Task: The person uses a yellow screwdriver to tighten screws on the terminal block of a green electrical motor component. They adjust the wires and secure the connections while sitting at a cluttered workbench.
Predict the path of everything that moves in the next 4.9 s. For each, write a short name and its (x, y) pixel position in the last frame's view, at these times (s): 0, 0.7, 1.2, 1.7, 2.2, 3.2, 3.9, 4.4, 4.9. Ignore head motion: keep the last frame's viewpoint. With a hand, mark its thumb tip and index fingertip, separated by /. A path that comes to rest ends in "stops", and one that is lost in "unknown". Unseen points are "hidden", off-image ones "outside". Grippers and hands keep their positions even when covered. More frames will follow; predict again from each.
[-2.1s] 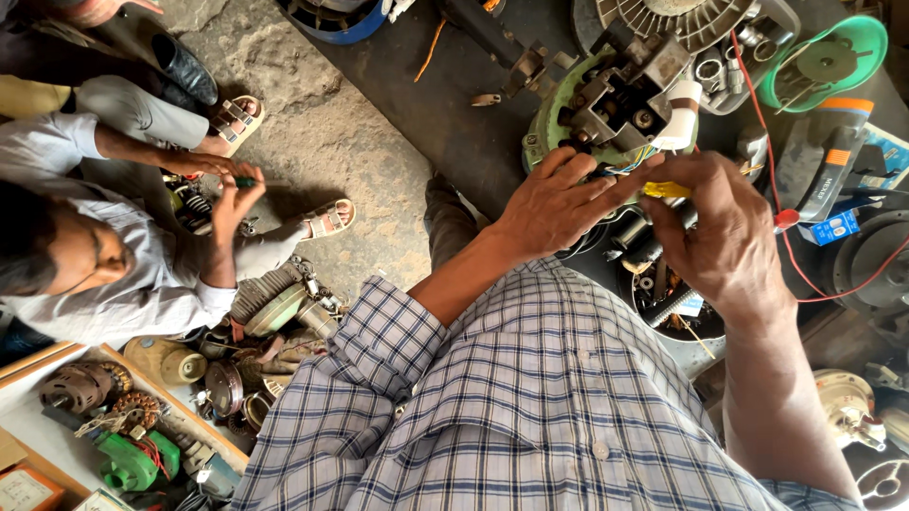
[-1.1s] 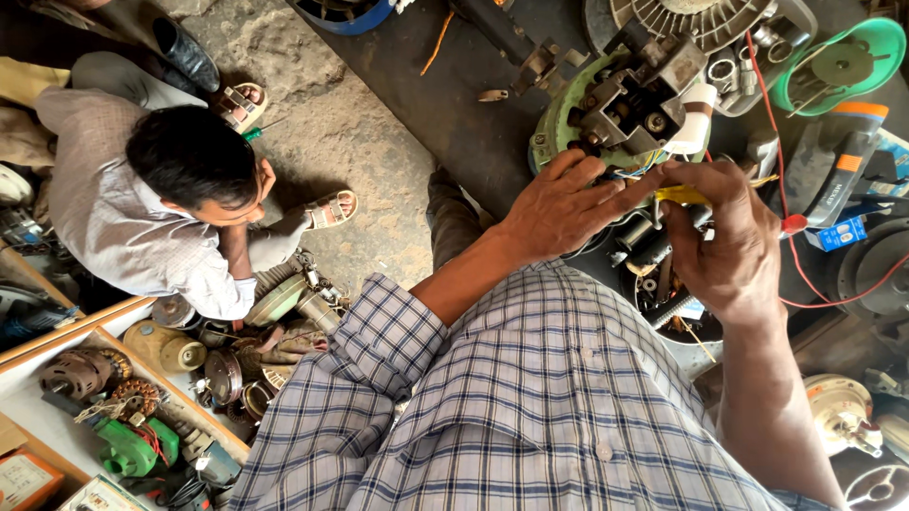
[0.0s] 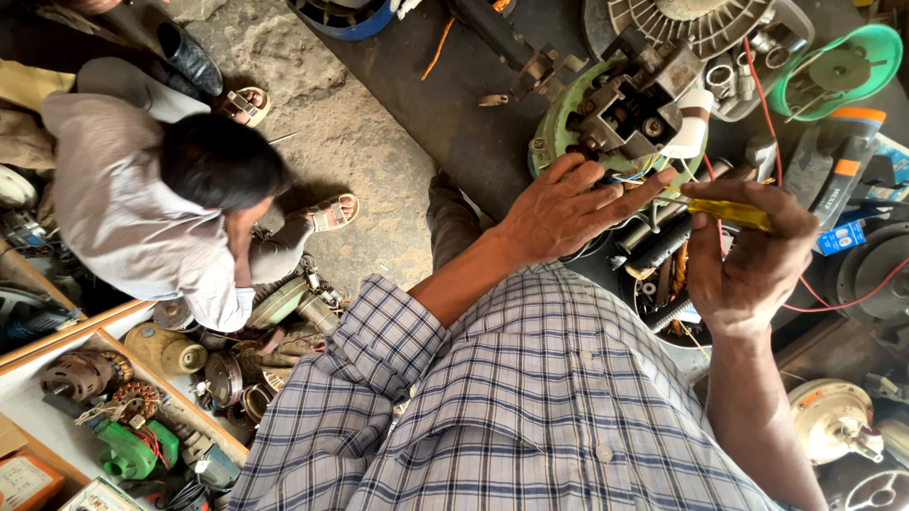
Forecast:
yellow screwdriver: (707, 207) (648, 272) (636, 277) (634, 278) (645, 292) (639, 290) (639, 289) stops
left hand: (622, 210)/(652, 191) (642, 217)/(710, 206) (681, 251)/(750, 269) (685, 267)/(767, 301) (694, 271)/(759, 295) (685, 275)/(752, 304) (684, 277)/(763, 298) (687, 275)/(753, 308) (691, 275)/(748, 309)
right hand: (697, 212)/(749, 198) (635, 252)/(654, 229) (628, 262)/(673, 250) (634, 259)/(682, 263) (653, 271)/(687, 272) (651, 269)/(674, 274) (649, 275)/(676, 275) (643, 269)/(681, 274) (642, 268)/(682, 273)

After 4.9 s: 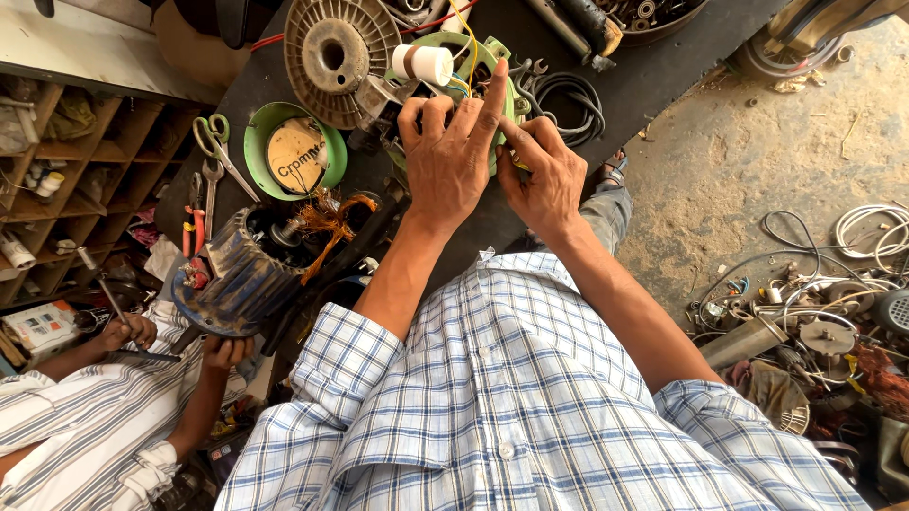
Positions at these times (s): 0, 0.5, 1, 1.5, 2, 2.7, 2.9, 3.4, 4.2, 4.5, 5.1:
yellow screwdriver: (514, 156) (513, 158) (511, 159) (554, 154) (527, 162) (523, 160) (520, 157) (523, 157) (535, 145) (481, 102) (429, 93)
left hand: (488, 117)/(501, 69) (486, 115)/(496, 67) (485, 109)/(450, 41) (478, 112)/(437, 42) (473, 117)/(443, 35) (478, 116)/(461, 39) (479, 114)/(455, 31) (479, 113)/(459, 35) (463, 104)/(443, 33) (454, 99)/(414, 30) (436, 93)/(379, 28)
right hand: (502, 150)/(498, 112) (501, 152)/(495, 113) (505, 163)/(494, 118) (572, 128)/(554, 125) (523, 167)/(522, 145) (530, 177)/(510, 157) (528, 177)/(509, 161) (525, 170)/(510, 160) (534, 145)/(534, 137) (485, 104)/(488, 69) (432, 96)/(415, 69)

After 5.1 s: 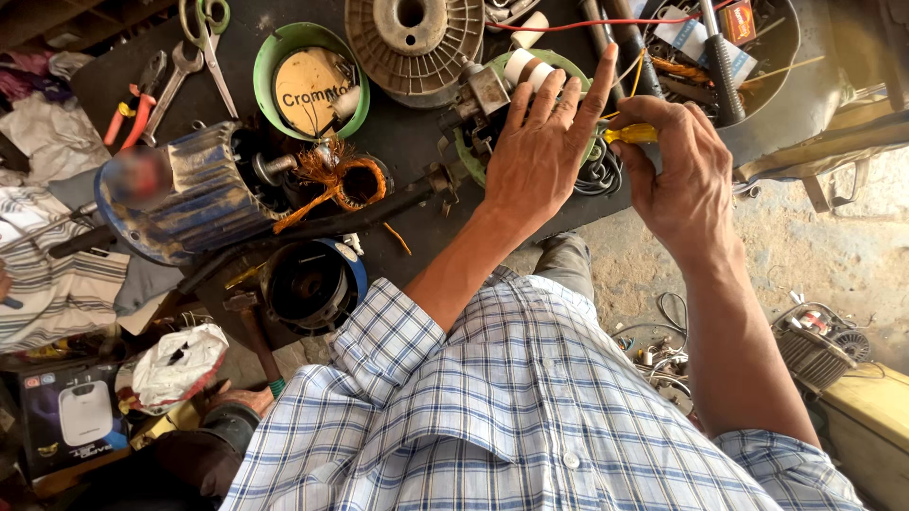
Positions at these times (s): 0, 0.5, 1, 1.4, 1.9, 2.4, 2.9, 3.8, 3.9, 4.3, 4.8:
yellow screwdriver: (622, 135) (611, 127) (606, 125) (601, 137) (604, 126) (613, 127) (611, 115) (603, 127) (600, 128) (623, 144) (649, 209)
left hand: (582, 126)/(606, 55) (585, 126)/(601, 59) (586, 134)/(595, 74) (581, 135)/(582, 77) (573, 132)/(578, 64) (575, 129)/(580, 59) (579, 132)/(582, 61) (580, 135)/(586, 77) (577, 134)/(586, 73) (580, 127)/(585, 56) (593, 137)/(599, 69)
right hand: (615, 137)/(632, 112) (606, 129)/(613, 102) (608, 133)/(596, 103) (596, 137)/(579, 80) (610, 132)/(608, 65) (614, 140)/(616, 85) (600, 128)/(608, 66) (595, 137)/(596, 82) (593, 132)/(585, 78) (629, 144)/(636, 123) (638, 206)/(679, 204)

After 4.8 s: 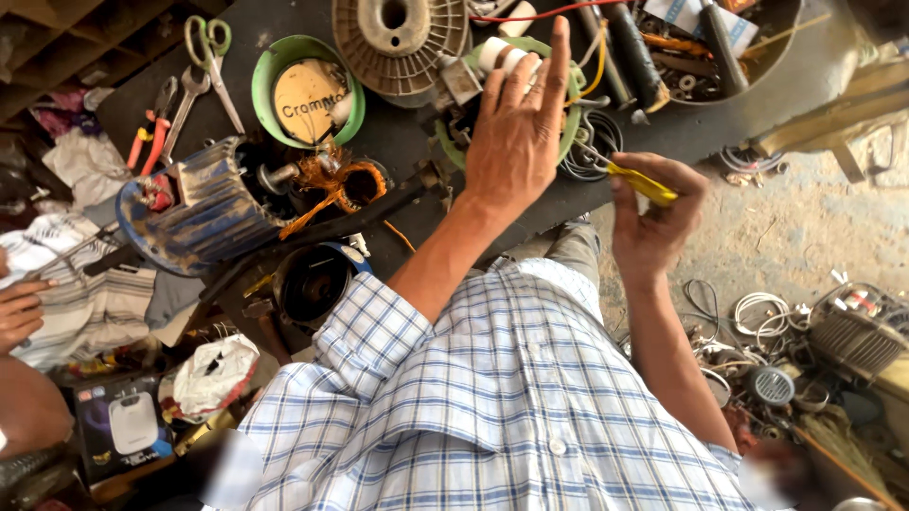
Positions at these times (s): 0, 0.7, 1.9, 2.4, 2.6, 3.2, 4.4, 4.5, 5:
yellow screwdriver: (628, 176) (616, 188) (615, 187) (614, 186) (613, 182) (610, 176) (619, 164) (616, 164) (599, 168)
left hand: (564, 108)/(552, 34) (567, 112)/(575, 32) (572, 112)/(589, 35) (573, 109)/(601, 44) (571, 110)/(613, 48) (588, 120)/(643, 73) (568, 107)/(632, 42) stops
right hand: (618, 175)/(658, 167) (604, 181)/(612, 187) (605, 177)/(613, 189) (602, 178)/(609, 186) (601, 177)/(609, 185) (599, 175)/(607, 181) (611, 160)/(628, 161) (608, 164)/(621, 162) (600, 174)/(602, 174)

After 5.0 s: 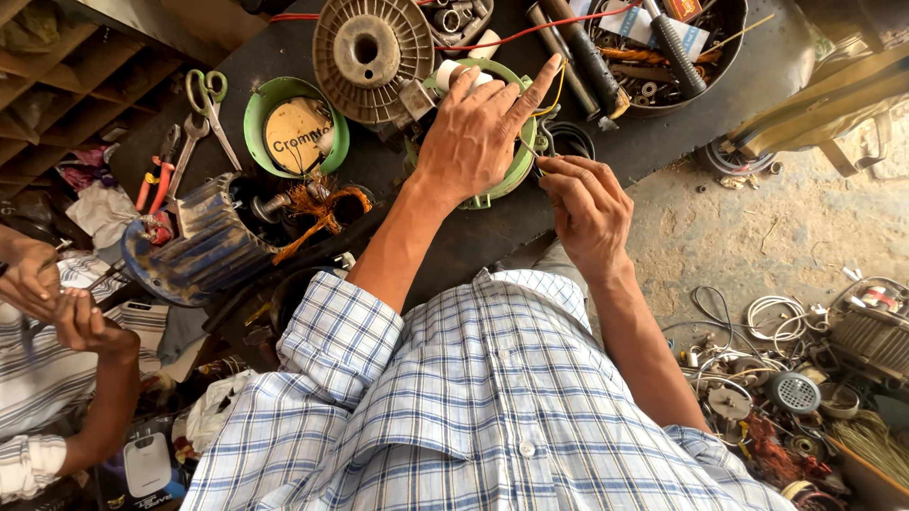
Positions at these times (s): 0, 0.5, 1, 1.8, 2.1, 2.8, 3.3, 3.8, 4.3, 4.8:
yellow screwdriver: (547, 173) (555, 177) (556, 181) (544, 176) (572, 186) (523, 147) (508, 140) (496, 142) (469, 175) (483, 151)
left hand: (517, 114)/(551, 54) (510, 118)/(545, 49) (512, 118)/(544, 50) (519, 118)/(550, 49) (521, 120)/(546, 52) (496, 158)/(493, 85) (496, 149)/(467, 103) (497, 155)/(428, 131) stops
right hand: (550, 179)/(549, 179) (554, 184)/(561, 181) (549, 179)/(556, 175) (542, 199)/(531, 198) (571, 189)/(571, 191) (519, 154)/(528, 125) (508, 149)/(501, 119) (498, 152)/(485, 129) (484, 167)/(452, 169) (490, 145)/(464, 132)

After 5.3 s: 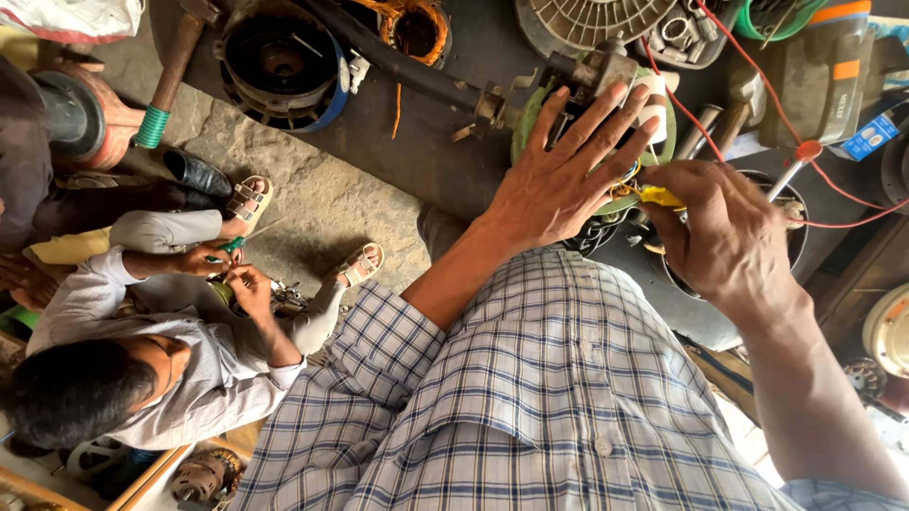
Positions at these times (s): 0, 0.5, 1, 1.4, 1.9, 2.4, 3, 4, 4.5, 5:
yellow screwdriver: (655, 194) (655, 200) (651, 197) (658, 195) (662, 196) (653, 198) (653, 198) (659, 191) (656, 196) (644, 215)
right hand: (640, 198)/(667, 174) (657, 207)/(670, 179) (637, 201)/(671, 168) (655, 199)/(675, 172) (637, 193)/(683, 156) (636, 199)/(672, 175) (646, 200)/(673, 159) (655, 186)/(672, 157) (663, 203)/(675, 190) (642, 218)/(643, 202)

